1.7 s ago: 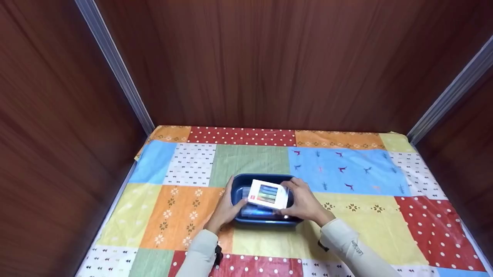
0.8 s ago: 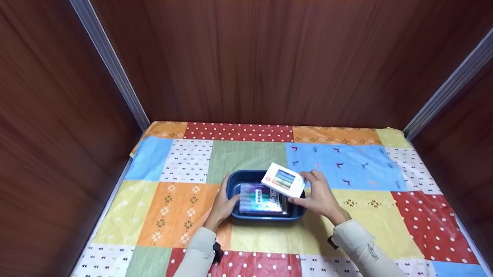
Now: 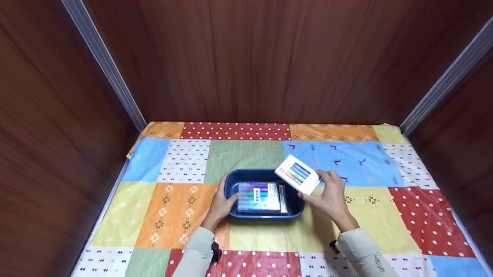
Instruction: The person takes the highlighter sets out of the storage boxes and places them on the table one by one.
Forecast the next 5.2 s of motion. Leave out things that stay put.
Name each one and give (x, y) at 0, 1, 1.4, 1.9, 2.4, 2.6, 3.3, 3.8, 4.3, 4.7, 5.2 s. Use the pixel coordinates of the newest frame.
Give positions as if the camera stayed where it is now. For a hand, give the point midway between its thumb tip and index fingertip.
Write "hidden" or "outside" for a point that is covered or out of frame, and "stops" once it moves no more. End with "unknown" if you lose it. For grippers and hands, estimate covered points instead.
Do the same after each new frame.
white cardboard highlighter box: (297, 175) (318, 178) (325, 182) (324, 191) (322, 199) (321, 201) (318, 205) stops
right hand: (311, 181) (329, 187) (333, 191) (333, 201) (330, 208) (328, 212) (329, 204) (322, 187) (312, 179) (296, 176) (280, 183)

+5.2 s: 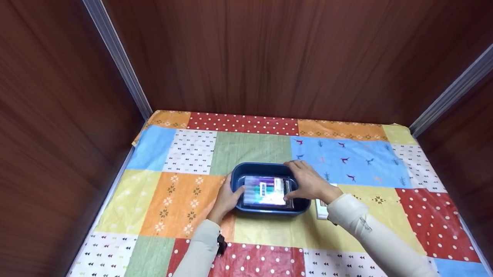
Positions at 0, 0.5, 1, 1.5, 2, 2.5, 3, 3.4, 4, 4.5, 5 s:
clear pack of blue and purple highlighters: (264, 191) (264, 191) (264, 191) (264, 191) (264, 190) (265, 190) (267, 189) (268, 189) (275, 188) (277, 185) (283, 181)
right hand: (287, 178) (280, 187) (280, 192) (284, 192) (284, 191) (285, 190) (285, 188) (286, 189) (293, 189) (296, 186) (301, 184)

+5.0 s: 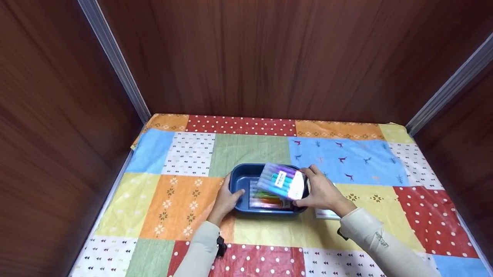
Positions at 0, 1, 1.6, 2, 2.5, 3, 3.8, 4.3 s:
clear pack of blue and purple highlighters: (281, 182) (295, 177) (304, 175) (310, 176) (317, 179) (329, 180) (346, 185) (354, 190)
right hand: (299, 184) (312, 184) (320, 183) (325, 186) (331, 189) (343, 190) (357, 196) (363, 202)

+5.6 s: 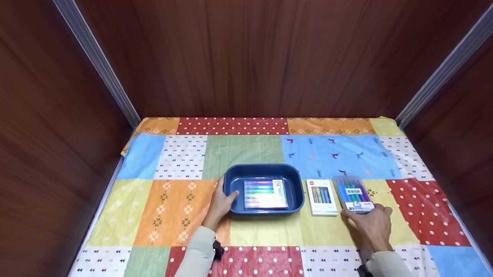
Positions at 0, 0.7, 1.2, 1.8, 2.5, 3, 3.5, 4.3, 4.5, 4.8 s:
right hand: (362, 207) (361, 208) (364, 203) (358, 194) (341, 182) (332, 179) (322, 178) (303, 177) (298, 178) (291, 181)

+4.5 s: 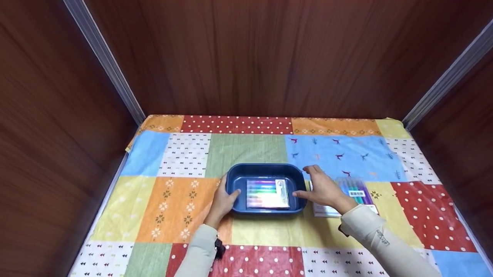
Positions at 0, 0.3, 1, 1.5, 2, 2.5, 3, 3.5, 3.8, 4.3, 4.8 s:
clear pack of neon rainbow highlighters: (267, 193) (267, 193) (267, 193) (267, 193) (267, 194) (267, 194) (267, 194) (267, 193) (270, 191) (271, 188) (274, 185)
right hand: (301, 179) (294, 181) (284, 183) (279, 185) (277, 192) (282, 192) (283, 190) (284, 191) (285, 190) (287, 185) (291, 183)

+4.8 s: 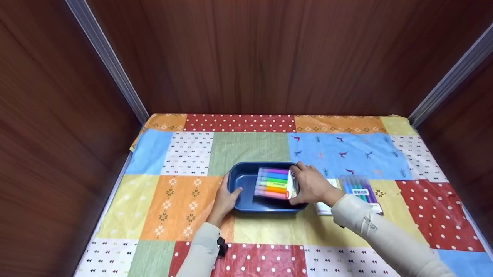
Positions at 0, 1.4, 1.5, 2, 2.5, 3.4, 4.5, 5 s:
clear pack of neon rainbow highlighters: (276, 184) (298, 171) (302, 170) (319, 169) (334, 170) (363, 172) (396, 191) (397, 196)
right hand: (293, 182) (316, 175) (320, 174) (335, 175) (347, 176) (373, 181) (407, 202) (406, 207)

